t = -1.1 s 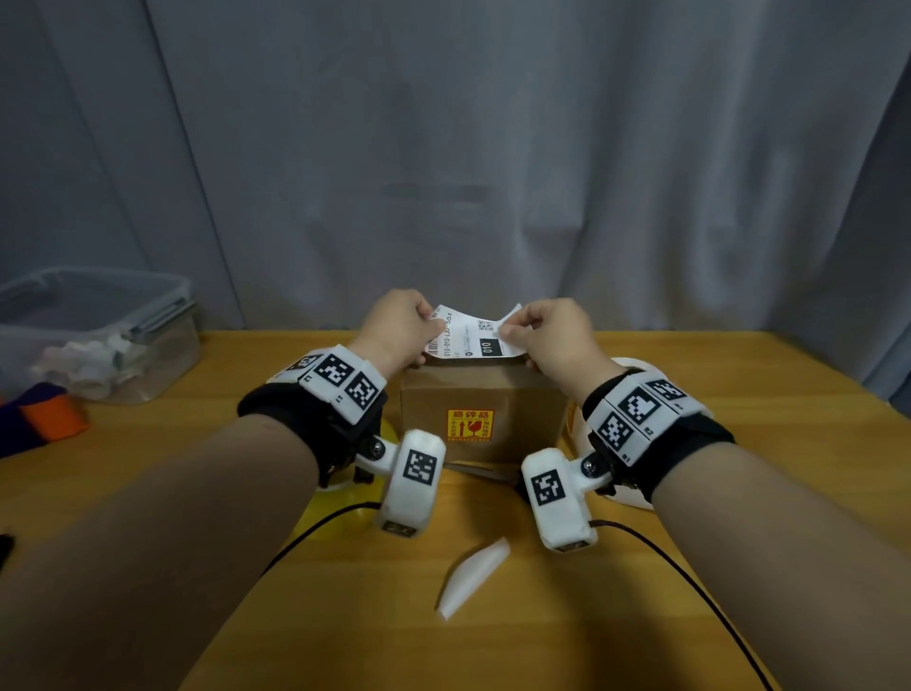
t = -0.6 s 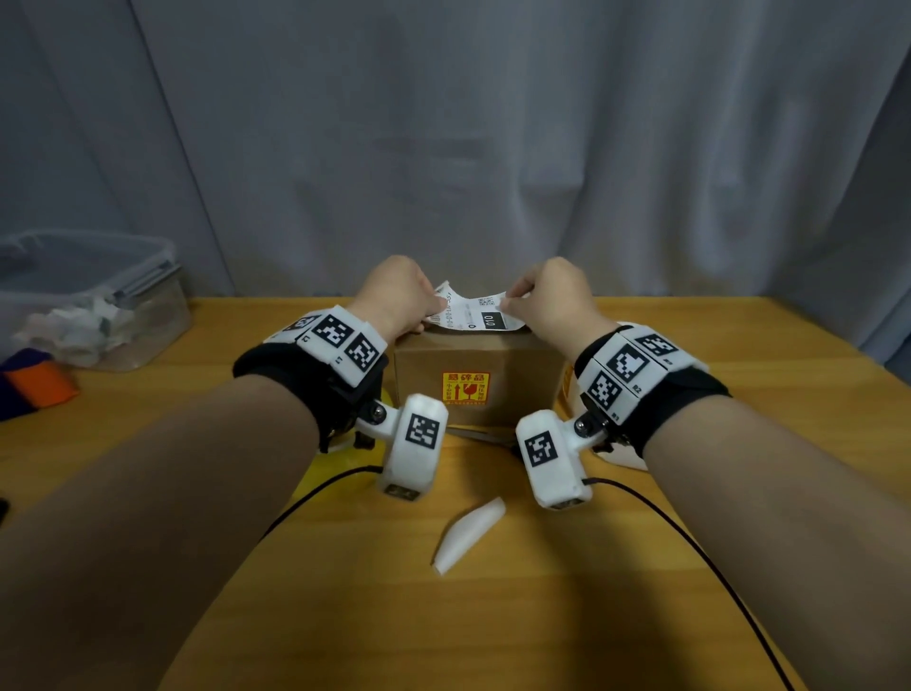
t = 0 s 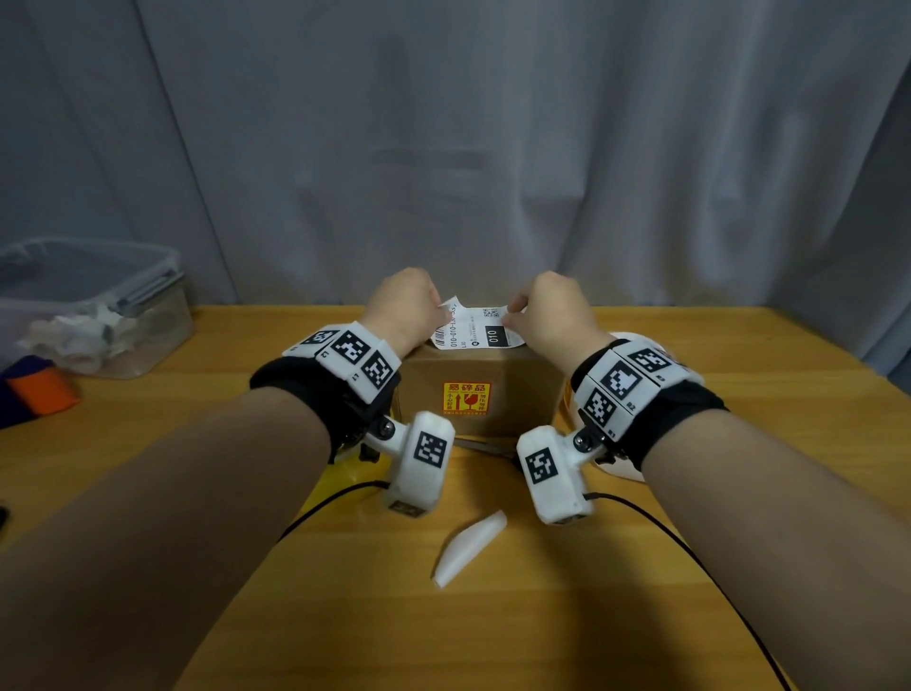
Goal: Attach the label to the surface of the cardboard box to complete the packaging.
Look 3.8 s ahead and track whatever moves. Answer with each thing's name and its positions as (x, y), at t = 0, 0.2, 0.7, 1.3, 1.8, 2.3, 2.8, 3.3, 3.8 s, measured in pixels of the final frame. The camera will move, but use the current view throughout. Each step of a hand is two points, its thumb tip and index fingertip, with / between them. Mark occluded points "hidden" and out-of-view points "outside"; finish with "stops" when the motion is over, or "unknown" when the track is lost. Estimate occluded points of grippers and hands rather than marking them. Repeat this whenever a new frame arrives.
left hand: (448, 308)/(436, 307) (447, 308)/(437, 311) (443, 310)/(431, 309) (433, 305)/(428, 317) (502, 312)/(504, 311) (449, 331)/(432, 306) (451, 325)/(450, 302) (429, 324)/(434, 303) (473, 357)/(444, 308)
right hand: (503, 311)/(512, 309) (517, 292)/(513, 266) (429, 344)/(452, 309) (446, 327)/(465, 303) (500, 338)/(483, 321) (510, 331)/(508, 308) (498, 324)/(490, 300) (518, 320)/(511, 298) (475, 343)/(488, 304)

